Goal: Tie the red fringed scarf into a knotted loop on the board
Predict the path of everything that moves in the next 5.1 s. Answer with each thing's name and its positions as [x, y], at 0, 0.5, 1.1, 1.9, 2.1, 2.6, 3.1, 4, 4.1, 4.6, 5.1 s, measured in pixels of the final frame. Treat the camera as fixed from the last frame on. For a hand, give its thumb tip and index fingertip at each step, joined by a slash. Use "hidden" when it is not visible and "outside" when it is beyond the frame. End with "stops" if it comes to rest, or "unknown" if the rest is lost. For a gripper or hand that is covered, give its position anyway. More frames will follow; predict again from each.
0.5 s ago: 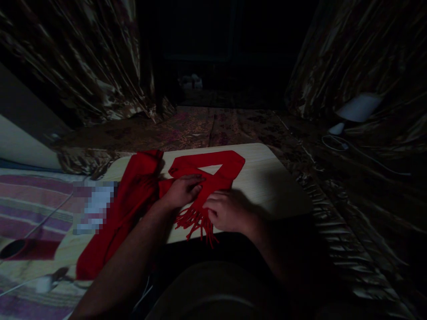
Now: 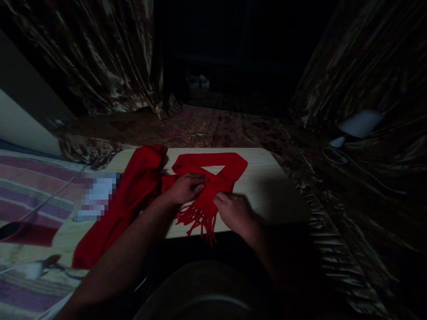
left hand: [204, 186]/[209, 179] [205, 190]/[209, 180] [205, 191]/[209, 182] [204, 191]/[209, 182] [201, 186]/[206, 180] [204, 190]/[204, 177] [194, 179]/[192, 187] [195, 187]/[193, 187] [195, 185]/[196, 183] [201, 187]/[201, 191] [206, 173]/[212, 182]
right hand: [220, 205]/[217, 206] [231, 206]/[223, 210] [208, 235]/[207, 230] [213, 207]/[211, 186] [221, 196]/[213, 187] [230, 195]/[215, 190] [231, 195]/[217, 191] [229, 193]/[223, 194] [230, 194]/[222, 193] [230, 188]/[218, 179] [228, 185]/[217, 175]

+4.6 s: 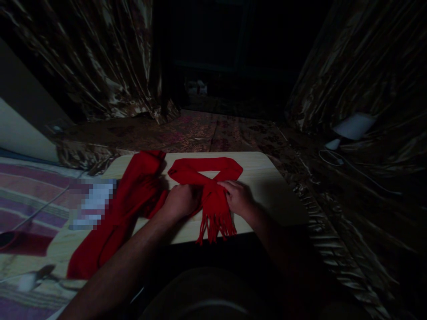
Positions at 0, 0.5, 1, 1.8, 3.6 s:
red fringed scarf: [211, 189] [212, 185] [211, 186] [214, 182] [216, 181]
left hand: [199, 192]/[199, 196] [203, 178]/[210, 186] [212, 183]/[213, 183] [206, 177]/[211, 176] [213, 183]/[211, 183]
right hand: [228, 193]/[215, 184] [225, 189]/[214, 180] [219, 196]/[221, 196] [215, 192]/[213, 186] [247, 173]/[244, 179]

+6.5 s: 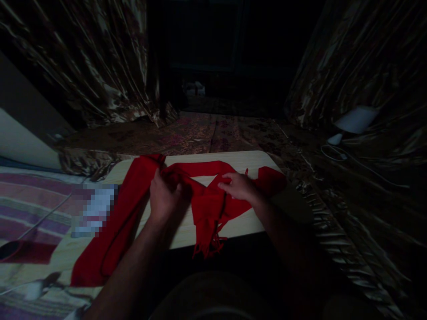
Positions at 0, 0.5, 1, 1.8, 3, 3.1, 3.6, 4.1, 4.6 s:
red fringed scarf: [207, 196] [209, 193] [209, 189] [206, 189] [216, 188] [216, 188] [212, 181] [207, 188] [208, 185]
left hand: [181, 184]/[167, 171] [202, 190]/[199, 178] [199, 180]/[192, 172] [190, 176]/[185, 174] [211, 196]/[214, 183] [211, 196]/[214, 183] [211, 197]/[214, 191] [195, 184]/[193, 180] [208, 182]/[211, 181]
right hand: [218, 185]/[220, 178] [222, 167]/[226, 165] [232, 160]/[232, 155] [216, 167]/[217, 159] [263, 164]/[271, 158] [261, 160]/[270, 155] [214, 156]/[219, 155] [212, 174]/[212, 172] [211, 171]/[213, 171]

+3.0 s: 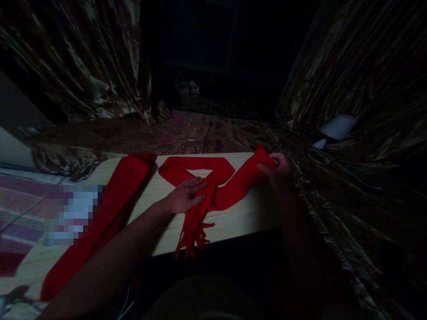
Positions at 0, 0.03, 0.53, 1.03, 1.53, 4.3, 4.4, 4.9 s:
red fringed scarf: [209, 189] [210, 189] [206, 183] [199, 189] [201, 186] [199, 183] stops
left hand: [204, 198]/[207, 184] [204, 198]/[207, 184] [203, 199]/[206, 192] [187, 186]/[186, 181] [201, 184]/[204, 182] [189, 176]/[189, 176] [188, 174]/[187, 172] [191, 184]/[191, 180]
right hand: [256, 166]/[264, 161] [255, 163]/[263, 157] [208, 158]/[213, 157] [205, 175]/[205, 174] [204, 173]/[206, 172] [203, 167]/[201, 165] stops

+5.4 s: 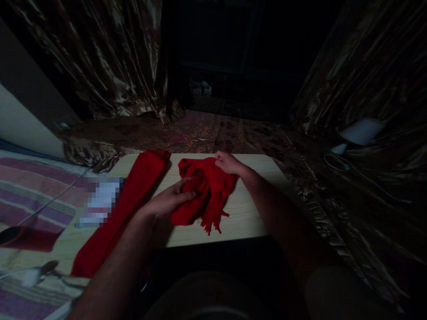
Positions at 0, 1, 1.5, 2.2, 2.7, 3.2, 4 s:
red fringed scarf: [212, 180] [217, 178] [224, 179] stops
left hand: [199, 196]/[202, 182] [203, 167]/[203, 157] [218, 180]/[223, 170] [203, 167]/[202, 169] [214, 184]/[207, 186] [217, 183]/[214, 184] [220, 196]/[225, 195]
right hand: [216, 162]/[215, 162] [218, 159]/[220, 161] [238, 155]/[237, 157] [233, 169]/[240, 177] [228, 172]/[228, 170] [229, 165]/[226, 161] [225, 167]/[222, 165]

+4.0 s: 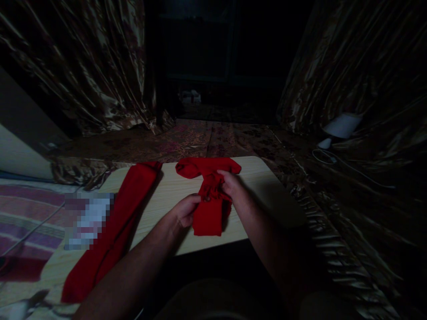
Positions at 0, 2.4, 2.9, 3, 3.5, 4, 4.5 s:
left hand: [211, 201]/[216, 200] [192, 208]/[193, 206] [182, 204]/[181, 191] [194, 215]/[195, 195] [216, 226]/[209, 205] [214, 230]/[211, 208] [217, 230]/[213, 204]

